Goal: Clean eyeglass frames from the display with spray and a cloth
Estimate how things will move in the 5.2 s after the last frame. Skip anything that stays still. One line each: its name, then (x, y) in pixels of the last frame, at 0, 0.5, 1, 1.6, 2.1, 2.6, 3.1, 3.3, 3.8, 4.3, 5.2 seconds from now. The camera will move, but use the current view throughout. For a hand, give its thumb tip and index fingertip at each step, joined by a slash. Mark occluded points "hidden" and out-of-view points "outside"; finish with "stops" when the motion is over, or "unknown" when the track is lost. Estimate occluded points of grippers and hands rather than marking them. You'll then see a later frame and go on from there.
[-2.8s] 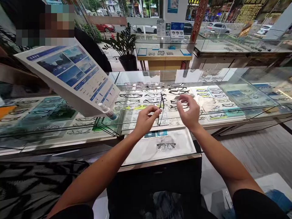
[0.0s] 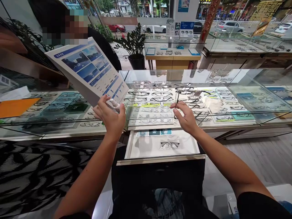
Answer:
black half-rim eyeglasses: (176, 106) (176, 105) (180, 101) (176, 106) (169, 113) (175, 109) (182, 101) (183, 101) (186, 100) (189, 97) (262, 90)
small spray bottle: (115, 106) (117, 105) (154, 94) (153, 109) (159, 110) (155, 106) (142, 102) stops
left hand: (124, 106)/(109, 96) (126, 104)/(120, 102) (159, 97)/(157, 89) (146, 92)/(156, 111) (163, 106)/(161, 113) (157, 101)/(157, 109) (149, 100)/(147, 102) (148, 101)/(147, 102) (149, 100)/(147, 101) (148, 100)/(140, 95) (214, 116)/(213, 111)
right hand: (174, 109)/(170, 109) (174, 108)/(170, 109) (177, 105)/(173, 107) (173, 109)/(171, 114) (167, 117)/(165, 123) (172, 112)/(170, 117) (179, 103)/(176, 107) (179, 103)/(176, 107) (183, 101)/(179, 105) (187, 99)/(184, 102) (259, 86)/(249, 92)

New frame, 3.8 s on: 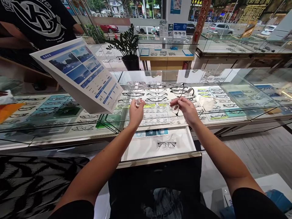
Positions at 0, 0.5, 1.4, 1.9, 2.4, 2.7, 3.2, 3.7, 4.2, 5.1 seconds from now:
black half-rim eyeglasses: (180, 99) (183, 96) (249, 88) (247, 88) (188, 92) (178, 94) (176, 104) (177, 102) (180, 102) (179, 104)
beige cleaning cloth: (207, 103) (207, 103) (208, 108) (203, 110) (166, 113) (161, 114) (160, 119) (159, 117) (160, 117) (162, 121)
left hand: (144, 101)/(142, 102) (143, 101)/(134, 96) (208, 114)/(207, 110) (198, 99)/(199, 102) (170, 103)/(167, 102) (163, 105)/(161, 104) (164, 110)/(157, 109) (160, 111)/(153, 112) (162, 113)/(155, 113) (166, 115)/(162, 117)
right hand: (177, 100)/(174, 104) (181, 98)/(178, 102) (246, 84)/(238, 90) (239, 89)/(233, 92) (184, 95)/(180, 100) (175, 97)/(174, 101) (174, 107)/(173, 112) (175, 105)/(174, 110) (177, 102)/(176, 107) (177, 106)/(177, 112)

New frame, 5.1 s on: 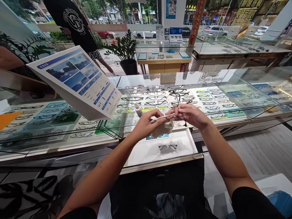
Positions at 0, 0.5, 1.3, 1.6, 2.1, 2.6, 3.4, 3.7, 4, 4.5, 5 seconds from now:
black half-rim eyeglasses: (179, 107) (177, 108) (178, 106) (176, 105) (173, 107) (172, 108) (172, 108) (173, 107) (175, 107) (172, 109) (171, 109)
beige cleaning cloth: (163, 125) (164, 125) (168, 122) (168, 122) (164, 119) (166, 123) (166, 125) (168, 125) (169, 124) (167, 124) (169, 125)
left hand: (166, 119)/(162, 120) (168, 122)/(165, 122) (166, 115)/(158, 118) (165, 113)/(157, 118) (165, 116)/(164, 119) (166, 115)/(162, 122) (170, 118)/(167, 115) (166, 113)/(163, 119) (167, 114)/(162, 118) (170, 120)/(172, 118) (171, 125)/(172, 120)
right hand: (177, 110)/(177, 115) (175, 112)/(175, 118) (176, 110)/(172, 113) (172, 110)/(167, 114) (169, 111)/(165, 115) (169, 112)/(164, 113) (170, 112)/(164, 112) (171, 111)/(166, 112) (173, 109)/(168, 110) (170, 113)/(165, 115) (169, 113)/(166, 114)

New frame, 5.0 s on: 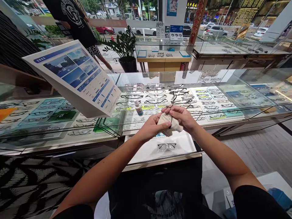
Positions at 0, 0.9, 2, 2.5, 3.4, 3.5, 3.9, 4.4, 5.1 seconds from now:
black half-rim eyeglasses: (172, 108) (170, 111) (168, 111) (170, 110) (170, 109) (169, 110) (168, 111) (183, 99) (168, 113)
beige cleaning cloth: (169, 123) (166, 124) (167, 123) (169, 122) (169, 122) (167, 122) (167, 124) (165, 117) (160, 114)
left hand: (172, 123)/(172, 119) (168, 114)/(167, 118) (167, 113)/(168, 118) (173, 122)/(170, 115) (173, 122)/(171, 116) (172, 121)/(169, 117) (165, 112)/(168, 117) (158, 109)/(163, 117) (155, 105)/(163, 112)
right hand: (169, 112)/(166, 113) (167, 112)/(166, 115) (167, 112)/(166, 114) (169, 110)/(168, 112) (170, 110)/(169, 113) (168, 112)/(166, 114) (167, 113)/(165, 114) (182, 101)/(180, 103) (168, 117)/(167, 120)

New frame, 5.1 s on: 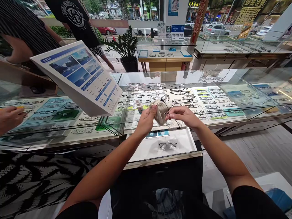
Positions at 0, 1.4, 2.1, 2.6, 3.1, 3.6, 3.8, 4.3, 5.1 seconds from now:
black half-rim eyeglasses: (169, 112) (168, 114) (167, 115) (180, 103) (194, 69) (187, 73) (183, 78) (162, 37) (154, 39)
beige cleaning cloth: (161, 113) (160, 115) (159, 118) (161, 115) (140, 91) (136, 81) (138, 90) (116, 75) (116, 76)
left hand: (156, 104)/(164, 111) (159, 107)/(162, 115) (164, 110)/(159, 115) (159, 108)/(157, 112) (160, 75)/(149, 93) (172, 94)/(163, 42) (172, 99)/(162, 61) (149, 73)/(115, 16) (143, 61)/(119, 31)
right hand: (169, 115)/(168, 119) (167, 116)/(168, 121) (167, 120)/(167, 124) (180, 107)/(180, 111) (196, 76)/(194, 83) (191, 76)/(190, 88) (187, 81)/(187, 93) (184, 87)/(192, 31) (177, 65)/(186, 37)

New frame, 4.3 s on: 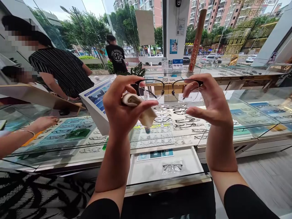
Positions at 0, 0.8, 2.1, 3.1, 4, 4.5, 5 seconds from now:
black half-rim eyeglasses: (168, 87) (163, 85) (164, 85) (163, 83) (164, 83) (164, 83) (161, 81)
beige cleaning cloth: (141, 108) (139, 107) (141, 104) (143, 103) stops
left hand: (160, 106)/(144, 80) (157, 98)/(143, 82) (151, 96)/(140, 82) (156, 93)/(143, 80) (158, 93)/(143, 81) (158, 94)/(144, 82) (156, 92)/(139, 78)
right hand: (183, 114)/(186, 82) (178, 99)/(183, 82) (181, 96)/(183, 79) (178, 93)/(183, 78) (181, 95)/(182, 78) (179, 92)/(182, 77) (175, 95)/(180, 74)

